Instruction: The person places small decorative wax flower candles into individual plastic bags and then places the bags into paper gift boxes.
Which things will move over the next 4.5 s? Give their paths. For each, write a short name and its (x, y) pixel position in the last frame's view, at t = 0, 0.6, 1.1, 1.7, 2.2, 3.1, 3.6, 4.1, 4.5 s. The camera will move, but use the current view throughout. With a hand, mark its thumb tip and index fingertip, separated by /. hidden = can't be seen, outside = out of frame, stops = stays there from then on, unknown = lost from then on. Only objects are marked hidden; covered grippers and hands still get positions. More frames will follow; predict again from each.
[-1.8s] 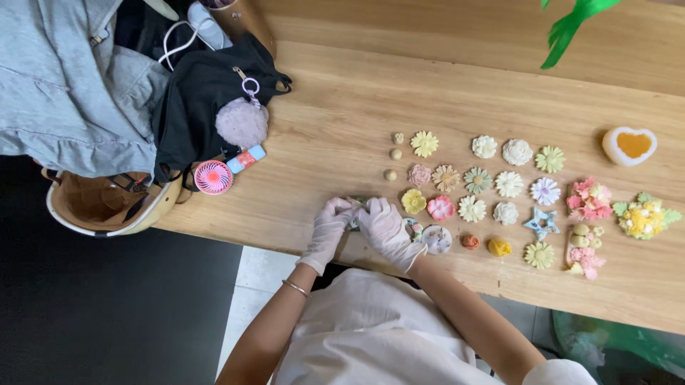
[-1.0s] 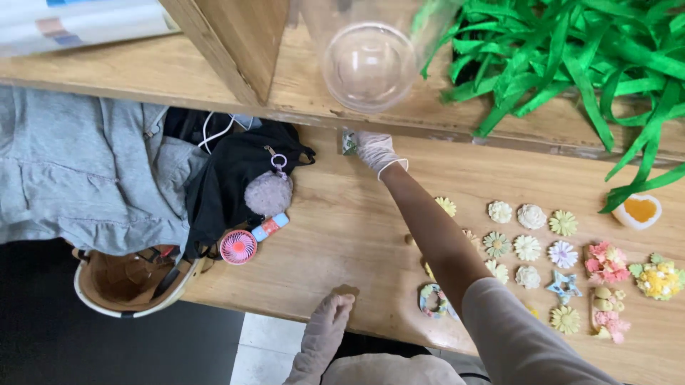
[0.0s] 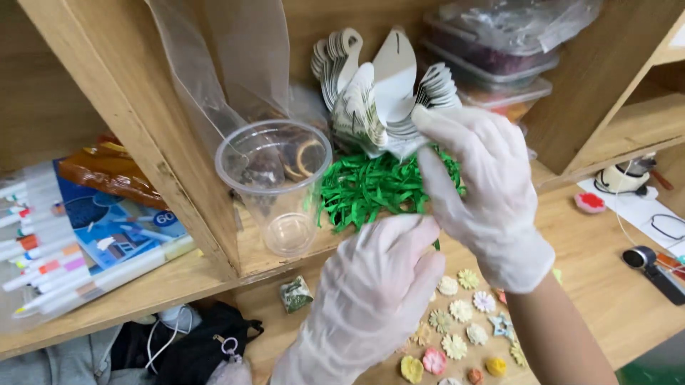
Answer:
green and white leaf-print gift box: (387, 83) (387, 83) (401, 82) (567, 102) (394, 382) (384, 369) stops
left hand: (437, 261)/(441, 221) (479, 164)/(456, 142) (489, 170)/(467, 114) (541, 250)/(566, 220) outside/(370, 380) (482, 271)/(477, 235) (442, 136)/(456, 125) (438, 156)/(449, 124) (441, 149)/(450, 121)
right hand: (423, 153)/(422, 121) (429, 123)/(424, 113) (462, 98)/(442, 99) (592, 114)/(590, 91) outside (482, 147)/(471, 134) (446, 158)/(430, 149) (447, 151)/(445, 133) (468, 139)/(464, 133)

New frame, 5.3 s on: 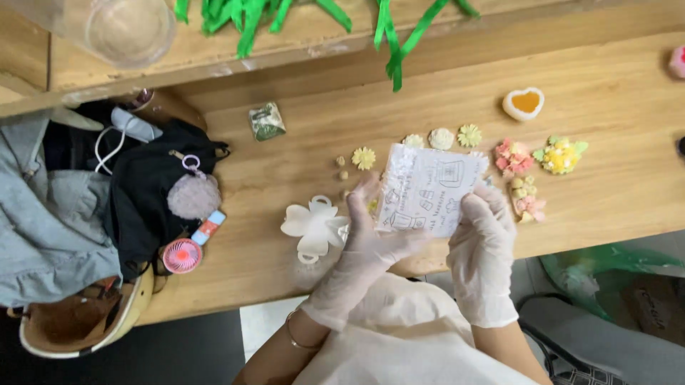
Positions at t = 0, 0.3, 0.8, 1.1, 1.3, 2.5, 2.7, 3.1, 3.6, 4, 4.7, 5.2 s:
small printed plastic bag: (430, 192) (396, 231) (421, 265) (419, 275) (421, 271) (355, 262) (356, 267) (353, 258) (336, 245) (333, 232) (306, 212) (314, 214)
left hand: (425, 235)/(377, 176) (395, 234)/(384, 206) (431, 267)/(431, 252) (424, 273)/(428, 267) (421, 273)/(427, 261) (350, 219)/(357, 215) (351, 222)/(361, 224) (347, 220)/(357, 208) (333, 273)/(342, 191) (333, 271)/(350, 211) (318, 242)/(290, 181) (323, 243)/(303, 183)
right hand: (467, 200)/(466, 178) (457, 211)/(478, 189) (436, 266)/(423, 236) (433, 263)/(430, 255) (437, 228)/(432, 233) (369, 237)/(369, 224) (350, 249)/(355, 225) (351, 261)/(352, 238) (344, 278)/(330, 249) (360, 259)/(343, 254) (369, 175)/(381, 150) (345, 160)/(363, 128)

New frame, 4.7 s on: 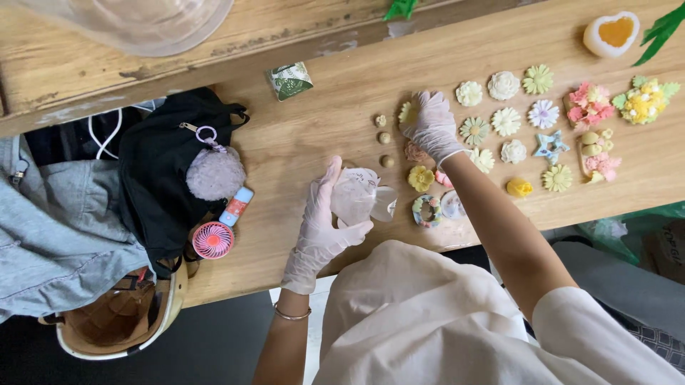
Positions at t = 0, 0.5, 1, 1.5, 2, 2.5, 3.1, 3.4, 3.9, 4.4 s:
small printed plastic bag: (354, 195) (362, 195) (365, 202) (365, 203) (365, 203) (368, 200) (366, 201) (371, 204) (385, 206) (378, 192)
pale yellow daisy wax candle: (408, 113) (418, 114) (409, 126) (406, 138) (408, 145) (414, 129) (393, 170) (392, 191) (387, 199) (387, 184)
left hand: (368, 227)/(334, 159) (373, 227)/(348, 159) (378, 232)/(356, 170) (378, 232)/(357, 170) (376, 231)/(358, 169) (376, 234)/(359, 170) (380, 230)/(356, 158) (380, 235)/(364, 165) (397, 241)/(387, 168) (356, 198)/(363, 180)
right hand: (402, 132)/(418, 102) (403, 132)/(427, 89) (413, 141)/(414, 102) (445, 125)/(409, 115) (447, 144)/(415, 114) (446, 125)/(402, 130) (403, 184)/(399, 149) (402, 188)/(391, 165) (393, 183)/(392, 170) (409, 185)/(411, 161)

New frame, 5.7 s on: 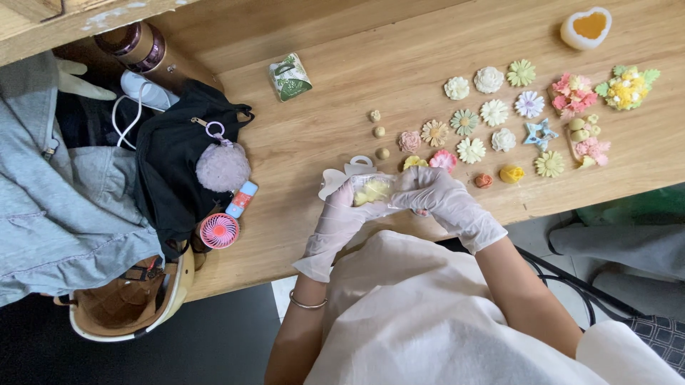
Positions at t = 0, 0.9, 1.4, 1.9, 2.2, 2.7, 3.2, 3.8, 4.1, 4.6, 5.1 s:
green and white leaf-print gift box: (342, 179) (342, 179) (342, 179) (342, 179) (342, 179) (342, 179) (342, 179) (342, 179) (342, 179) (342, 179) (331, 203)
small printed plastic bag: (376, 194) (362, 173) (396, 196) (400, 183) (405, 182) (404, 181) (407, 194) (374, 200) (361, 188) (349, 199) (351, 194)
pale yellow daisy wax candle: (372, 192) (352, 182) (398, 207) (404, 197) (407, 200) (407, 191) (413, 198) (378, 200) (361, 189) (350, 201) (351, 195)
left hand: (386, 204)/(381, 180) (361, 191)/(354, 171) (372, 192)/(382, 178) (401, 201)/(362, 142) (404, 220)/(405, 178) (405, 202)/(402, 167) (404, 201)/(397, 175) (367, 197)/(352, 175) (321, 195)/(296, 163) (336, 231)/(355, 204) (341, 229)/(353, 203)
right hand: (395, 206)/(397, 199) (456, 140)/(461, 134) (424, 167)/(420, 166) (414, 177)/(406, 172) (425, 168)/(416, 164) (422, 166)/(418, 160) (423, 175)/(428, 167) (383, 202)/(380, 191) (364, 186)/(367, 170) (350, 183)/(349, 177) (351, 168)/(359, 134)

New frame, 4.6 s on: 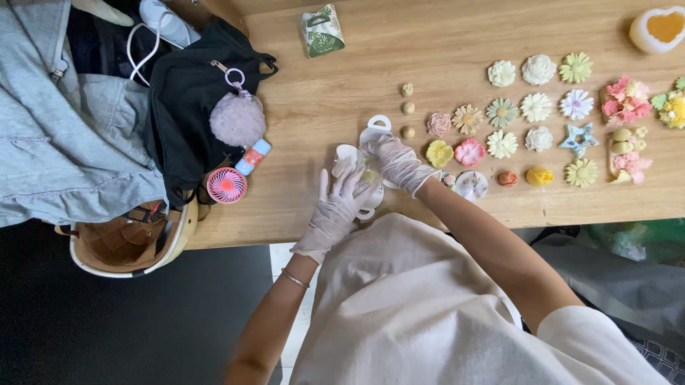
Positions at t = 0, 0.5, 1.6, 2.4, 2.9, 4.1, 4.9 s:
green and white leaf-print gift box: (366, 171) (372, 169) (365, 168) (372, 172) (371, 176) (372, 171) (379, 118)
left hand: (353, 203)/(377, 178) (358, 201)/(375, 177) (368, 183)/(354, 168) (369, 178)/(366, 164) (369, 174)/(364, 169) (370, 178)/(364, 163) (339, 181)/(339, 176)
right hand: (372, 155)/(373, 149) (379, 140)/(394, 104) (378, 179)/(369, 166) (382, 176)/(371, 162) (374, 183)/(374, 168) (377, 179)/(373, 170) (387, 114)/(382, 110)

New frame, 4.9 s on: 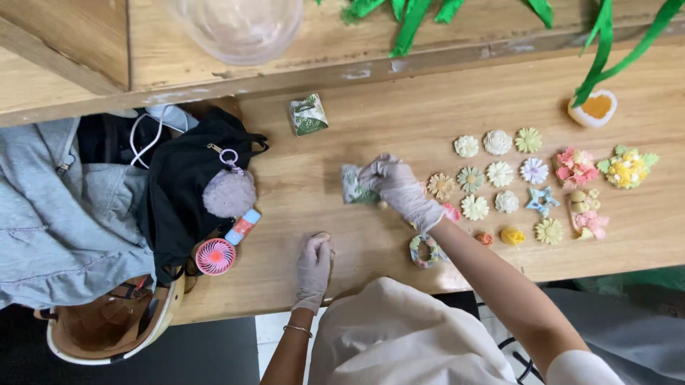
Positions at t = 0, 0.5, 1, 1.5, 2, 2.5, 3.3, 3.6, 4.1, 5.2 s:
green and white leaf-print gift box: (361, 185) (357, 150) (351, 100) stops
green and white leaf-print gift box: hidden hidden hidden hidden outside hidden (361, 225) (374, 250) stops
left hand: (327, 242)/(326, 237) (331, 243)/(327, 239) (354, 202)/(349, 163) outside outside unknown
right hand: (368, 180)/(363, 177) (345, 109)/(346, 104) (463, 173)/(490, 107) unknown

